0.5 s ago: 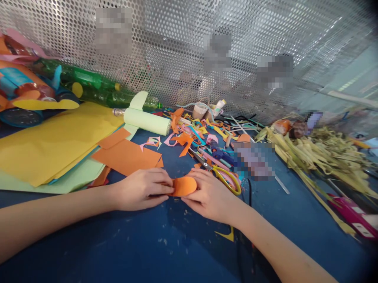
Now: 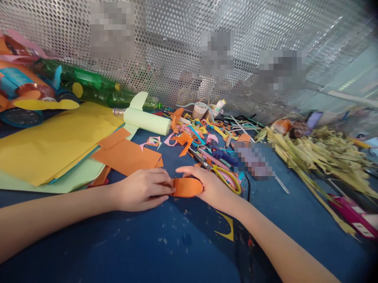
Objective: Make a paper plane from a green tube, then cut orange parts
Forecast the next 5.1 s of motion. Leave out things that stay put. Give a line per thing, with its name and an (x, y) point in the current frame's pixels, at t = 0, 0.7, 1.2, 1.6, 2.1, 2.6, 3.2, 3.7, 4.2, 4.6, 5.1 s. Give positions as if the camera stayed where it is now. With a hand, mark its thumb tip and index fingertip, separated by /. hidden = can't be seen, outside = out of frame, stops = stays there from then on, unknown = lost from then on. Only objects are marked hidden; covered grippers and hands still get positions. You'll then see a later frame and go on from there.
orange paper tail piece with rounded fins: (184, 187) (185, 189) (185, 190) (184, 192) (184, 191) (184, 177) (176, 185) (175, 182) (176, 187) (176, 186) (176, 184)
left hand: (166, 197)/(176, 196) (166, 200)/(177, 197) (165, 207)/(177, 201) (164, 208)/(178, 202) (165, 212)/(178, 201) (169, 184)/(170, 165) (172, 187)/(173, 182) (171, 184)/(171, 180) (173, 185)/(171, 185) (173, 185)/(171, 184) (173, 181)/(173, 181)
right hand: (189, 188)/(178, 174) (186, 186)/(178, 183) (185, 187)/(177, 184) (183, 188)/(174, 186) (184, 191)/(174, 185) (190, 176)/(182, 172) (181, 186)/(181, 182) (181, 181)/(182, 178) (181, 187)/(184, 184) stops

